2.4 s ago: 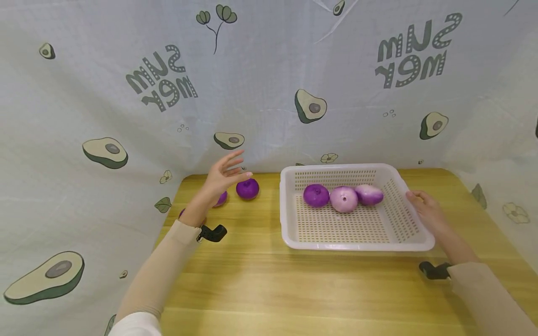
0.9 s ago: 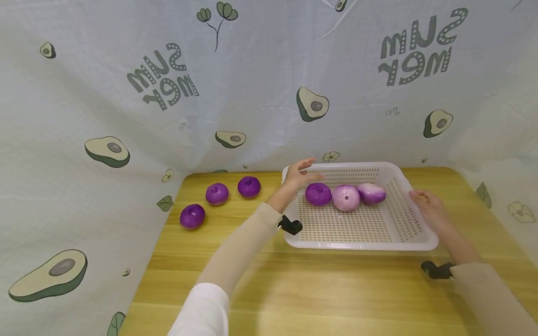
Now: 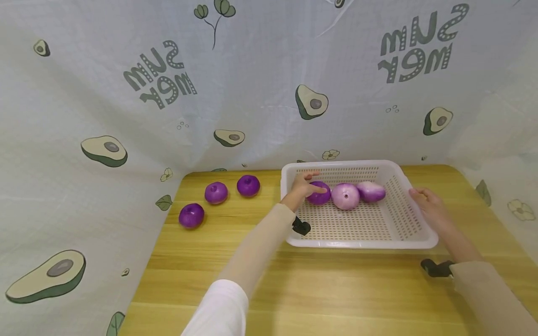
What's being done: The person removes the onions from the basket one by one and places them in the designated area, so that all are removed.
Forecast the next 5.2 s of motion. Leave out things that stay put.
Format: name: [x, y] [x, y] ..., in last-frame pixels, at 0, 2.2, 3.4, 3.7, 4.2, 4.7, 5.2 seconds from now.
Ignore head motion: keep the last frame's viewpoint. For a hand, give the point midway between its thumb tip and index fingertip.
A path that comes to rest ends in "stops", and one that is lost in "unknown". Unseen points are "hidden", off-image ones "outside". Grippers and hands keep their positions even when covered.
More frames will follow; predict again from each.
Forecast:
dark purple onion: [319, 193] [323, 187] [298, 173] [288, 174] [271, 180] [252, 192] [236, 199]
left hand: [334, 183] [339, 185] [311, 168] [301, 169] [282, 176] [262, 187] [246, 196]

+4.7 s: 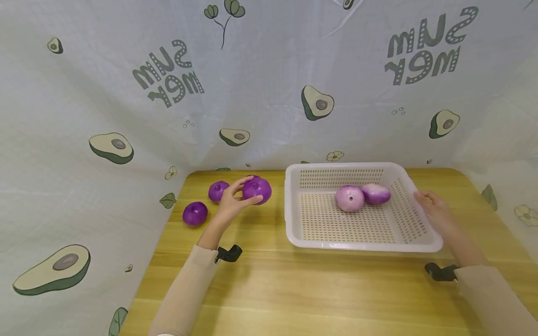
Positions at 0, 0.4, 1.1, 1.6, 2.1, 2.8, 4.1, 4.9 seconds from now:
dark purple onion: [256, 191] [240, 198] [229, 212] stops
left hand: [267, 187] [251, 195] [238, 209] [238, 214] [237, 215] [239, 207] [321, 166] [357, 179]

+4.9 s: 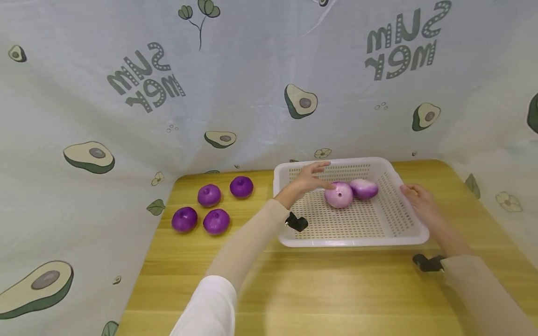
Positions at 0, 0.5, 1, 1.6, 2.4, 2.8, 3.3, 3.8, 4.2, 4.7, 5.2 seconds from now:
pale pink onion: [339, 195] [339, 195] [339, 195] [335, 188] [323, 176] [304, 177] [279, 180] [257, 189] [248, 200] [247, 211] [249, 215]
left hand: [344, 175] [349, 185] [351, 191] [347, 183] [335, 170] [314, 170] [289, 174] [266, 184] [256, 195] [255, 206] [259, 210]

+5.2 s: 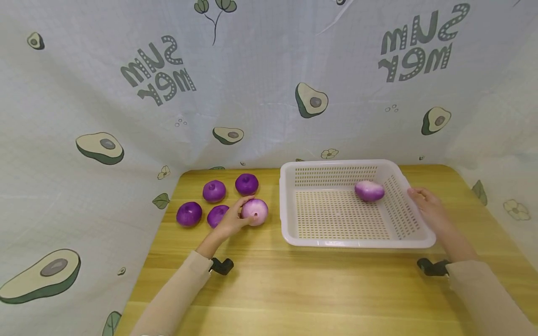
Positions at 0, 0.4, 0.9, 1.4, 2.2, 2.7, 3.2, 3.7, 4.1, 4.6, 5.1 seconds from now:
left hand: [264, 208] [266, 211] [266, 210] [260, 197] [306, 159] [336, 162] [363, 177] [374, 181] [377, 185] [381, 189] [385, 193]

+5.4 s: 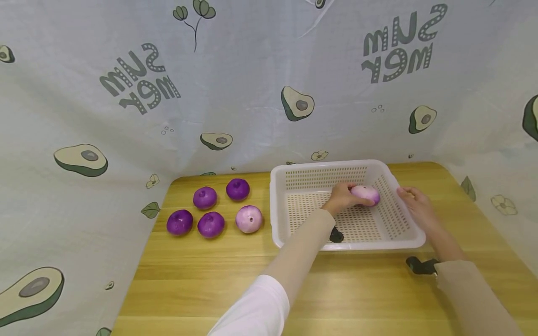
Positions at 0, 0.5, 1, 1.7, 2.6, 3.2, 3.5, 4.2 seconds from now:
purple and white onion: [365, 195] [363, 191] [346, 177] [317, 179] [257, 209] [231, 243] [225, 252] hidden
left hand: [379, 196] [375, 189] [357, 175] [326, 177] [267, 207] [240, 242] [235, 251] unknown

